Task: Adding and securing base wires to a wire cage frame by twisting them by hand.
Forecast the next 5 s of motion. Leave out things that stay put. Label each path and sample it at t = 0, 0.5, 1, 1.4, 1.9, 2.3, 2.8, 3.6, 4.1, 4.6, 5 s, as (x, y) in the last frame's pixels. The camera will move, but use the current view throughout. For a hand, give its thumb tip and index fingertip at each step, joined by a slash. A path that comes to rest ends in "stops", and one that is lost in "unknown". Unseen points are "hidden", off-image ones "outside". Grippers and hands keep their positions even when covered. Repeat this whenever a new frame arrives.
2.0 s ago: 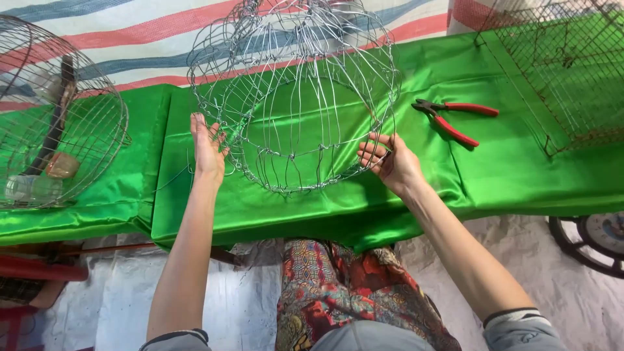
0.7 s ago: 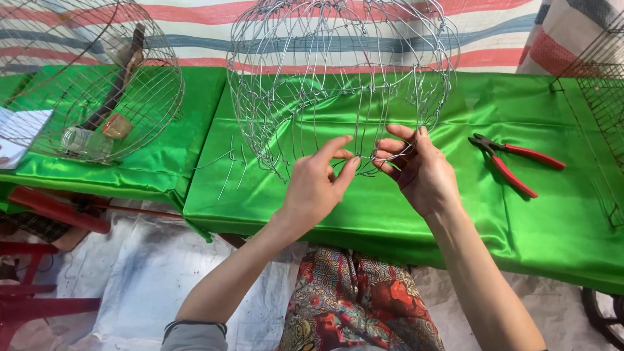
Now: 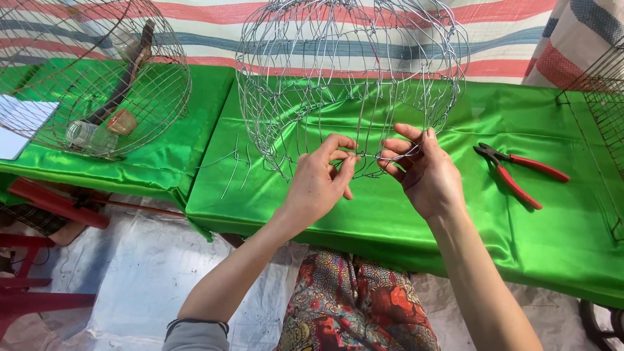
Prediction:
left hand: (350, 161)/(355, 150) (368, 86)/(356, 87) (347, 88)/(357, 85) (346, 98)/(363, 80) (354, 153)/(370, 131) (349, 151)/(366, 135) (343, 155)/(357, 146) (344, 159)/(354, 153) (352, 169)/(362, 154) (355, 168)/(355, 158) (333, 171)/(326, 158)
right hand: (431, 132)/(398, 125) (429, 130)/(398, 127) (428, 131)/(397, 127) (431, 129)/(400, 127) (433, 127)/(400, 119) (432, 126)/(400, 120) (432, 129)/(400, 122) (462, 104)/(449, 113) (366, 93)/(363, 91) (357, 95)/(350, 93) (361, 89)/(358, 87)

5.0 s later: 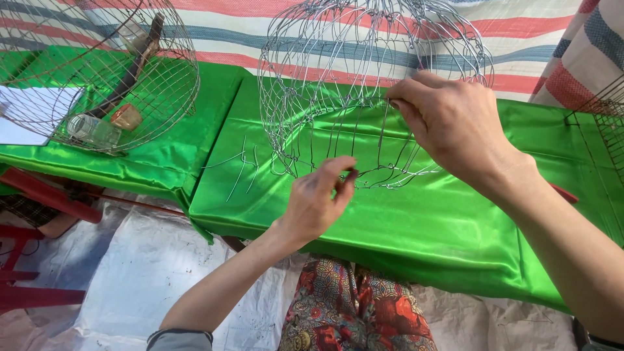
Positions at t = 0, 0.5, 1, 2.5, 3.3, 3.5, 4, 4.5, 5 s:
left hand: (354, 180)/(351, 167) (351, 181)/(353, 168) (355, 169)/(352, 153) (362, 176)/(345, 147) (356, 174)/(346, 148) (356, 175)/(344, 146) (332, 176)/(318, 162) (338, 173)/(315, 160) (342, 172)/(323, 163)
right hand: (394, 99)/(390, 96) (393, 84)/(388, 83) (392, 72)/(386, 72) (386, 84)/(381, 84) (380, 85)/(374, 84) (384, 83)/(376, 83) (377, 88)/(371, 88) (369, 97)/(367, 95) (368, 94)/(367, 94)

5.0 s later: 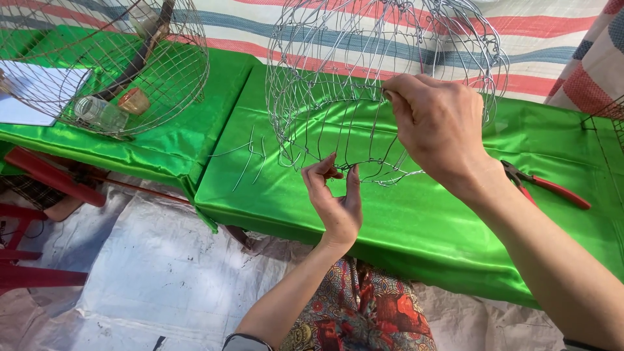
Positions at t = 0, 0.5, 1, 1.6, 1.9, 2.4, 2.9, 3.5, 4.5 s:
silver wire cage frame: (385, 86) (387, 85) (388, 86) (386, 86) (387, 87) (385, 99) (384, 113) (383, 78) (387, 124)
left hand: (354, 168)/(335, 158) (361, 175)/(337, 155) (354, 176)/(342, 164) (353, 176)/(344, 168) (350, 180)/(344, 169) (346, 192)/(339, 173) (343, 211)/(338, 190) (363, 206)/(363, 193) (356, 227)/(363, 221)
right hand: (387, 89)/(386, 88) (398, 91)/(394, 86) (406, 99)/(391, 88) (404, 98)/(388, 92) (397, 101)/(390, 92) (396, 123)/(398, 125) (393, 161)/(399, 161) (401, 67)/(403, 68) (394, 199)/(397, 200)

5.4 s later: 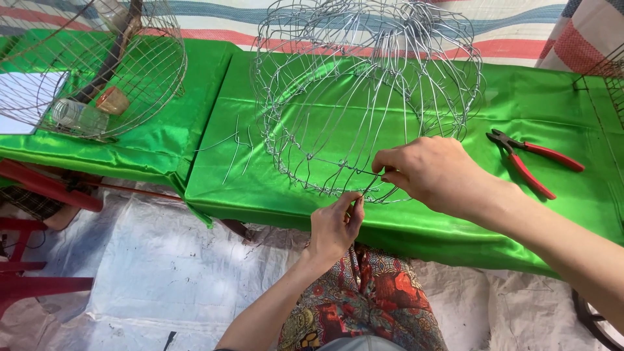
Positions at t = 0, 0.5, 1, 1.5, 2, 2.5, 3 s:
silver wire cage frame: (367, 98) (365, 99) (376, 96) (368, 91) (369, 92) (376, 89) (349, 98)
left hand: (361, 205)/(362, 200) (364, 207)/(362, 196) (380, 226)/(378, 220) (417, 210)/(413, 191) (416, 202)/(415, 199) (421, 222)/(411, 192) (323, 250)/(323, 236)
right hand: (388, 174)/(391, 173) (448, 117)/(441, 112) (481, 176)/(475, 178) (445, 176)/(443, 175) (485, 144)/(485, 144) (455, 47)/(456, 42) outside/(366, 9)

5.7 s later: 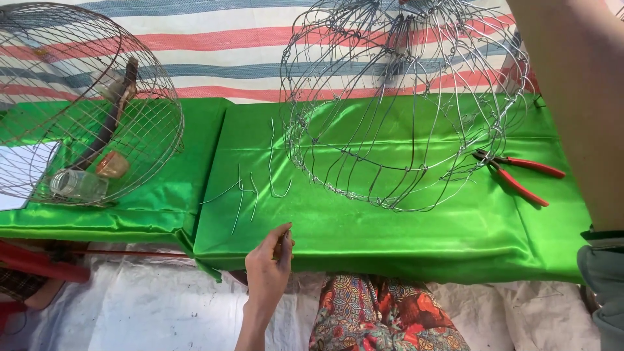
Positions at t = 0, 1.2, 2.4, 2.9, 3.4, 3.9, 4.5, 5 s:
silver wire cage frame: (405, 102) (402, 127) (394, 133) (395, 131) (397, 124) (397, 124) (394, 122) (405, 122)
left hand: (289, 240)/(289, 227) (299, 231)/(297, 213) unknown
right hand: (369, 26)/(375, 26) (365, 55)/(370, 58) (460, 73)/(450, 59) (464, 73)/(452, 60) (493, 60)/(482, 47) (533, 93)/(518, 89) (508, 96)/(491, 94) (428, 60)/(426, 41)

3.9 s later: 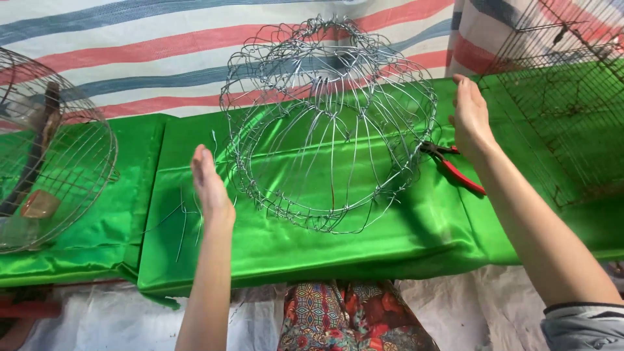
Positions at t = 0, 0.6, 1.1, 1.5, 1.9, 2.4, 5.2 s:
silver wire cage frame: (330, 125) (331, 123) (326, 130) (323, 127) (320, 126) (317, 125) (362, 151)
left hand: (206, 150)/(203, 145) (228, 165)/(223, 151) (250, 96)/(234, 67) (262, 105)/(245, 72) (252, 107)/(239, 74) (244, 103)/(232, 71) (248, 163)/(252, 167)
right hand: (465, 79)/(454, 75) (442, 85)/(429, 82) (342, 61)/(339, 40) (320, 61)/(321, 41) (311, 59)/(310, 39) (298, 49)/(300, 34) unknown

